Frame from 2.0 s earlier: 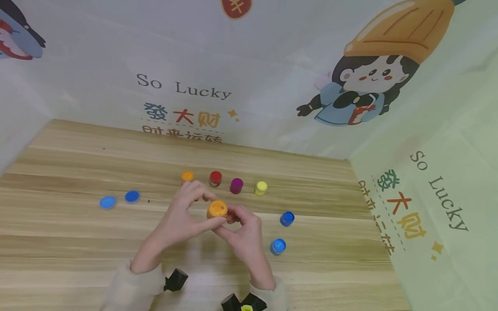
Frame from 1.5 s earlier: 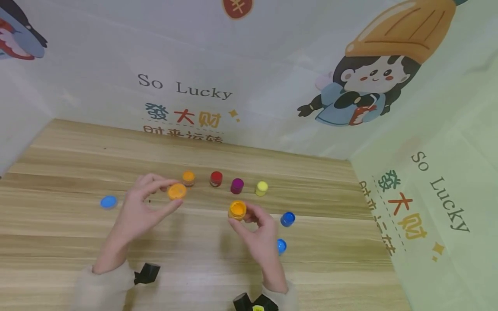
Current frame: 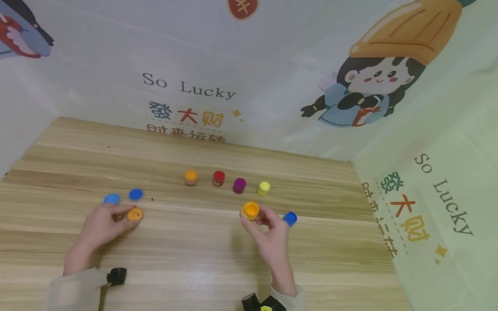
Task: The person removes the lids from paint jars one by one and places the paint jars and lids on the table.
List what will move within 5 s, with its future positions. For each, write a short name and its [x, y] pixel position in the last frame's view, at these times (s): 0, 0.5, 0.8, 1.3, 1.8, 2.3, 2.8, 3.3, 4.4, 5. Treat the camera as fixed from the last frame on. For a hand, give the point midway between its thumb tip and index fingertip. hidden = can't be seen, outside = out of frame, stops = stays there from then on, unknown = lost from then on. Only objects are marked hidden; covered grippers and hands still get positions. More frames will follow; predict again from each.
yellow-orange paint jar: [251, 212] [258, 212] [271, 217] [289, 228] [301, 238] [302, 245] [299, 247] [298, 247] stops
orange paint jar: [191, 181] [191, 181] [191, 181] [191, 181] [191, 181] [191, 179] [191, 178] [191, 180] [226, 207] [232, 215]
orange lid: [191, 175] [191, 175] [191, 175] [191, 175] [191, 175] [191, 174] [191, 174] [192, 176] [227, 201] [233, 209]
left hand: [141, 209] [145, 202] [168, 193] [188, 185] [187, 176] [190, 174] [191, 173] [194, 175] [228, 203] [233, 210]
right hand: [240, 209] [248, 210] [259, 215] [276, 224] [287, 231] [290, 238] [288, 240] [288, 238] [241, 216] [226, 211]

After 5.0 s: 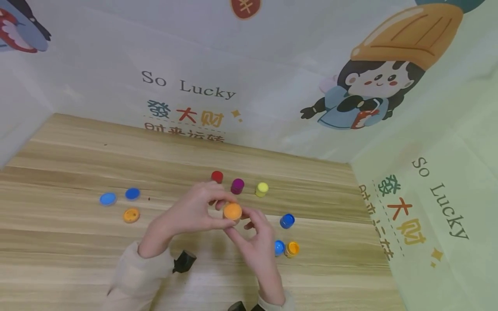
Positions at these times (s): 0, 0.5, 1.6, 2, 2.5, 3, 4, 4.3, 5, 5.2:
orange paint jar: [232, 217] [229, 219] [229, 219] [228, 219] [226, 220] [225, 220] [242, 213] [244, 213] stops
orange lid: [233, 211] [229, 212] [229, 212] [228, 212] [226, 214] [225, 213] [137, 197] [116, 205] [106, 222] [106, 222]
left hand: [232, 212] [230, 213] [228, 210] [228, 210] [226, 212] [224, 213] [145, 197] [125, 204] [115, 217] [115, 218]
right hand: [225, 212] [221, 211] [220, 212] [220, 212] [219, 212] [218, 213] [233, 210] [235, 209] stops

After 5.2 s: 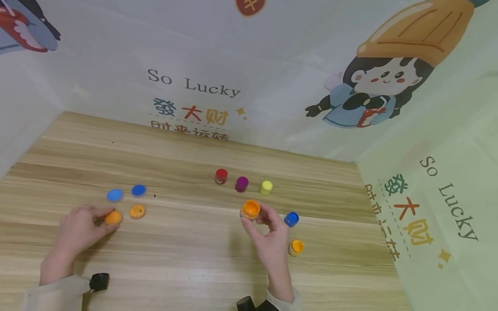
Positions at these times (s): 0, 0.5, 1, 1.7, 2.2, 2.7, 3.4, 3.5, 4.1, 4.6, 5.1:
orange paint jar: [251, 210] [273, 215] [308, 230] [317, 235] [311, 239] stops
red paint jar: [221, 179] [221, 179] [221, 179] [221, 179] [222, 177] [222, 178] [224, 184] [225, 187] [233, 203] [240, 213] [239, 212]
red lid: [222, 174] [222, 174] [222, 174] [222, 174] [223, 172] [223, 173] [224, 180] [225, 183] [235, 197] [242, 207] [240, 206]
left hand: [122, 214] [146, 197] [206, 184] [215, 174] [219, 173] [220, 174] [220, 182] [221, 185] [231, 200] [239, 207] [240, 208]
right hand: [242, 206] [263, 211] [294, 223] [305, 229] [300, 234] [301, 234] [277, 213] [270, 211] [242, 207] [231, 206] [231, 207]

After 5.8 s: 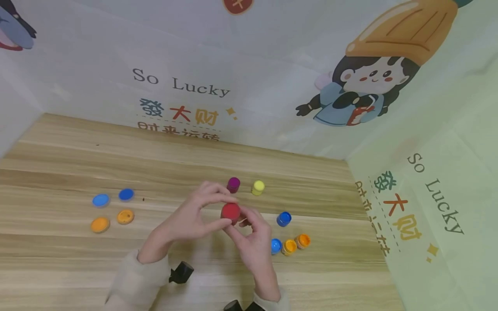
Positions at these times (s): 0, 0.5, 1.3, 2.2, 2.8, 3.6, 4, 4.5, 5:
red paint jar: [230, 219] [229, 220] [227, 220] [223, 220] [231, 216] [231, 216] [233, 216] [245, 216] [269, 227]
red lid: [230, 212] [229, 212] [227, 213] [223, 213] [165, 191] [150, 200] [148, 206] stops
left hand: [231, 208] [230, 211] [228, 211] [225, 212] [171, 189] [156, 197] [154, 201] [158, 196] [203, 182]
right hand: [222, 211] [221, 211] [220, 212] [217, 212] [222, 210] [223, 211] [224, 210] [235, 209] [258, 219]

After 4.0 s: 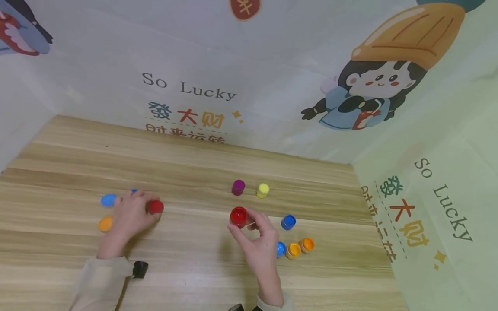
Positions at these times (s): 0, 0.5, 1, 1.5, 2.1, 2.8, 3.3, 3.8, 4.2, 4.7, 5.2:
red paint jar: [239, 217] [250, 217] [273, 228] [289, 246] [274, 262] [272, 264] stops
purple paint jar: [238, 190] [238, 190] [238, 190] [238, 190] [239, 188] [240, 188] [235, 187] [233, 212] [230, 218] stops
purple lid: [239, 185] [239, 185] [239, 185] [239, 185] [241, 183] [241, 183] [236, 181] [234, 206] [231, 212] stops
left hand: [160, 201] [164, 197] [208, 184] [230, 183] [236, 184] [236, 183] [232, 182] [230, 205] [228, 211] stops
right hand: [229, 212] [240, 211] [262, 221] [275, 240] [261, 254] [261, 256] [259, 249] [236, 227] [226, 218] [222, 212] [222, 209]

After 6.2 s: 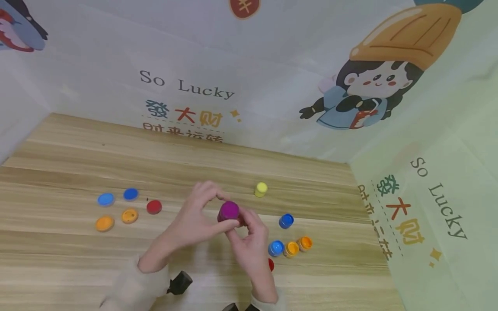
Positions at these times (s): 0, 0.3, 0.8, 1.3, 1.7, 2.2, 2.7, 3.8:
purple paint jar: [228, 217] [228, 218] [228, 220] [227, 219] [225, 219] [223, 222] [224, 219] [238, 216]
purple lid: [230, 210] [229, 212] [229, 213] [228, 212] [226, 212] [224, 215] [224, 212] [172, 177]
left hand: [230, 209] [229, 211] [230, 211] [230, 210] [227, 213] [227, 213] [225, 213] [176, 175]

